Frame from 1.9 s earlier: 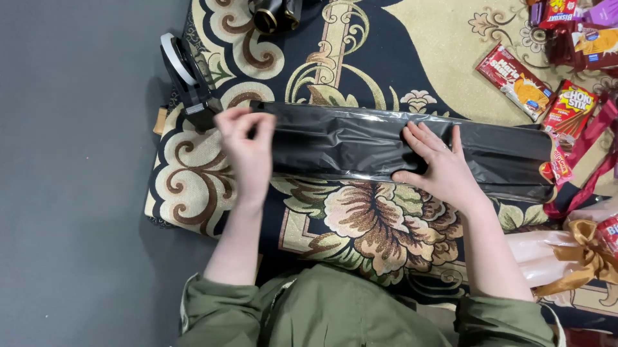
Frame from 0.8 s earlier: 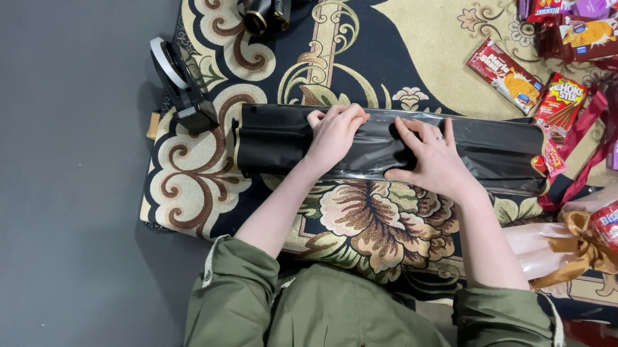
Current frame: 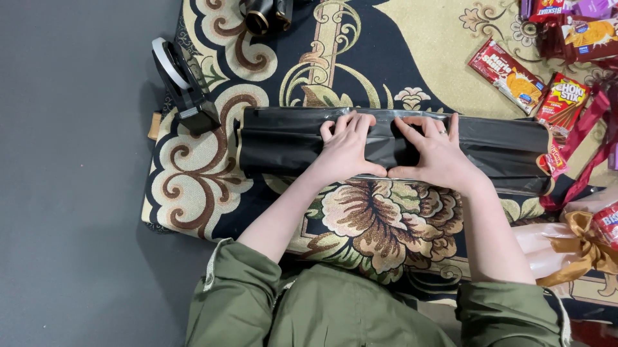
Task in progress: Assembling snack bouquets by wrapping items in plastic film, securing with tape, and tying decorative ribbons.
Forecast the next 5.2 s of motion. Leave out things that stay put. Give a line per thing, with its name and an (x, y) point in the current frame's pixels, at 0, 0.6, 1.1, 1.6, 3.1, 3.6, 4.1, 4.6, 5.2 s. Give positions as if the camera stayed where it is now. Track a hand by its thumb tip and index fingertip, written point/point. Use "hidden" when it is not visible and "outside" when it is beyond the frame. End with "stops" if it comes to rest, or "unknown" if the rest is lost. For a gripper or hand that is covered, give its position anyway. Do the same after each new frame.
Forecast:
left hand: (386, 172)/(373, 127) (387, 177)/(376, 119) (388, 178)/(378, 125) (386, 179)/(376, 126) (174, 103)/(174, 103) (191, 122)/(195, 128) (359, 163)/(358, 151) (394, 180)/(407, 154) (396, 179)/(416, 137)
right hand: (387, 177)/(396, 116) (405, 116)/(406, 114) (392, 121)/(397, 118) (403, 120)/(395, 113) (401, 193)/(414, 122) (400, 192)/(414, 121) (394, 192)/(414, 126) (415, 157)/(420, 139) (425, 180)/(425, 172)

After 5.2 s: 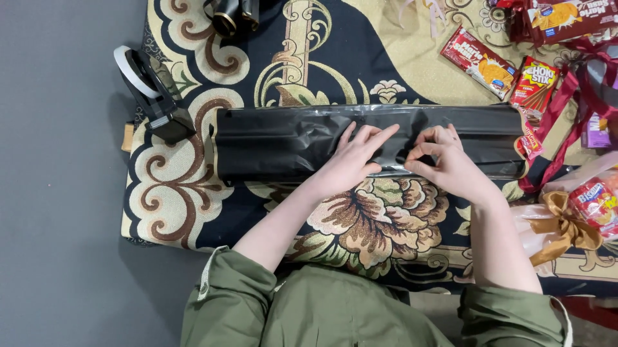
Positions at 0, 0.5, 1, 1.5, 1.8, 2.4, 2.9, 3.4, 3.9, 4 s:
left hand: (379, 168)/(395, 125) (378, 171)/(398, 130) (381, 171)/(394, 135) (138, 115)/(138, 108) (151, 107)/(151, 111) (158, 130)/(163, 136) (159, 131)/(164, 139) (310, 122)/(309, 124) (341, 119)/(342, 117) (341, 120)/(341, 117)
right hand: (407, 167)/(407, 159) (405, 161)/(418, 133) (392, 146)/(396, 105) (380, 155)/(386, 113) stops

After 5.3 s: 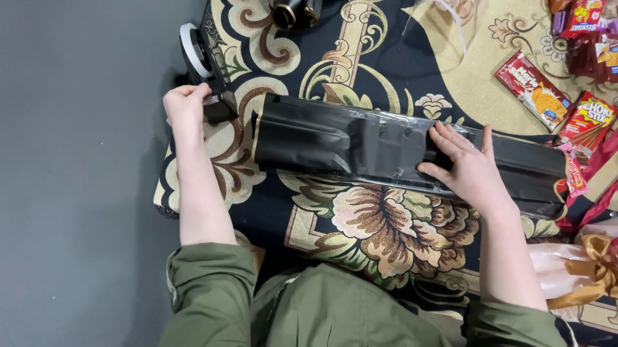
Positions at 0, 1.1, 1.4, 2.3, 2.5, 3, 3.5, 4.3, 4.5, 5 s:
snack bouquet in black and clear wrap: (410, 152) (409, 156) (409, 158) (411, 157) (411, 158) (406, 159) (406, 160) (404, 130) (476, 150) (437, 173)
left hand: (205, 89)/(207, 92) (215, 110)/(213, 116) (215, 117)/(216, 122) (419, 140)/(439, 132) (420, 153)/(444, 117) (429, 165)/(439, 144) (423, 169)/(439, 151) (420, 229)/(400, 163) (498, 210)/(510, 134) (478, 175)/(486, 132)
right hand: (421, 172)/(433, 130) (417, 171)/(430, 131) (416, 174)/(429, 132) (449, 133)/(453, 130) (481, 130)/(482, 130) (458, 142)/(465, 141) (439, 156)/(450, 125) (457, 159)/(439, 123) (452, 163)/(436, 137) (451, 188)/(442, 183)

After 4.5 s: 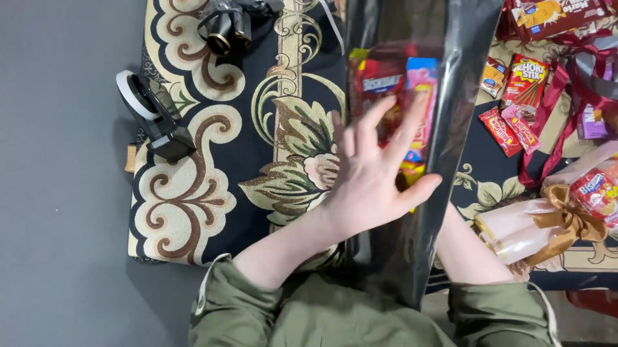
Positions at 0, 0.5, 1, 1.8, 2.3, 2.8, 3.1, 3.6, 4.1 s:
snack bouquet in black and clear wrap: (406, 125) (394, 152) (389, 135) (395, 143) (400, 140) (398, 140) (397, 144) (393, 145) (399, 143)
left hand: (437, 176)/(421, 106) (430, 145)/(427, 103) (390, 125)/(401, 109) (361, 188)/(360, 142) (372, 196)/(370, 180) (371, 204)/(382, 187) (359, 224)/(377, 197) (369, 214)/(371, 204) (376, 224)/(380, 212)
right hand: (391, 142)/(374, 120) (409, 162)/(402, 160) (425, 179)/(426, 170) (408, 194)/(417, 185) (406, 202)/(408, 196) (394, 206)/(388, 191) (384, 222)/(384, 202) (398, 213)/(398, 196) (391, 208)/(385, 198)

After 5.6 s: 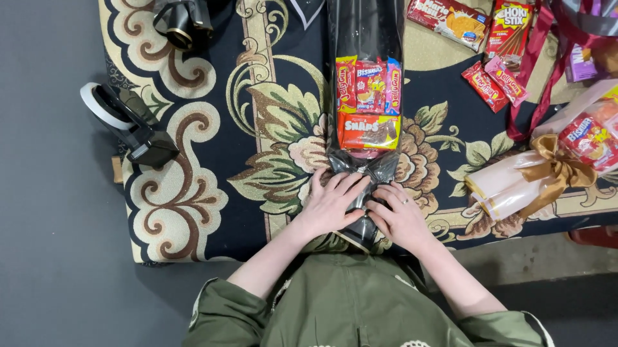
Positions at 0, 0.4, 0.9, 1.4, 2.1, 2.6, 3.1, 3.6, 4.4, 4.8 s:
snack bouquet in black and clear wrap: (367, 114) (367, 110) (366, 114) (369, 111) (365, 117) (376, 106) (376, 106) (375, 102) stops
dark red satin ribbon: (541, 53) (541, 53) (537, 73) (463, 150) (455, 155) (451, 161) (451, 177) (459, 159) (507, 110) (507, 110)
gray satin ribbon: (584, 19) (584, 19) (584, 19) (584, 19) (584, 19) (584, 19) (584, 19) (584, 19) (564, 41) (364, 146)
left hand: (364, 211)/(368, 178) (370, 218)/(370, 178) (367, 219)/(365, 176) (361, 213)/(362, 192) (324, 209)/(334, 188) (341, 215)/(346, 192) (337, 243)/(323, 243) (366, 206)/(356, 176) (369, 198)/(355, 167) (344, 169)/(346, 162)
right hand: (367, 212)/(367, 202) (433, 155)/(427, 146) (521, 122)/(517, 101) (363, 214)/(356, 211) (368, 208)/(373, 205) (374, 210)/(376, 202) (389, 233)/(393, 228) (403, 198)/(398, 196) outside/(610, 16) (426, 155)/(432, 132)

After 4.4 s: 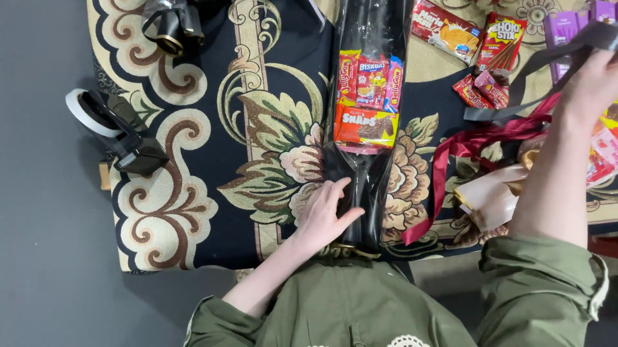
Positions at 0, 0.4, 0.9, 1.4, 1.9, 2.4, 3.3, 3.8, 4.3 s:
dark red satin ribbon: (473, 143) (473, 143) (494, 119) (503, 120) (525, 79) stops
gray satin ribbon: (546, 60) (351, 167) (320, 162) (306, 169) (286, 186) (271, 187) (304, 190) (305, 189) (318, 189)
left hand: (360, 210)/(347, 179) (335, 183)/(336, 176) (258, 182)/(256, 162) (376, 151)/(382, 132) (350, 165)/(349, 160) (346, 171)/(349, 173) (333, 171)/(335, 174) (350, 172)/(352, 172) (337, 162)/(340, 164)
right hand: (607, 39)/(591, 33) (416, 169)/(421, 146) (574, 83)/(601, 41) (472, 151)/(487, 140) (398, 159)/(395, 152) (358, 169)/(356, 168) (371, 167)/(371, 165) (363, 177)/(367, 171) (370, 162)/(375, 148)

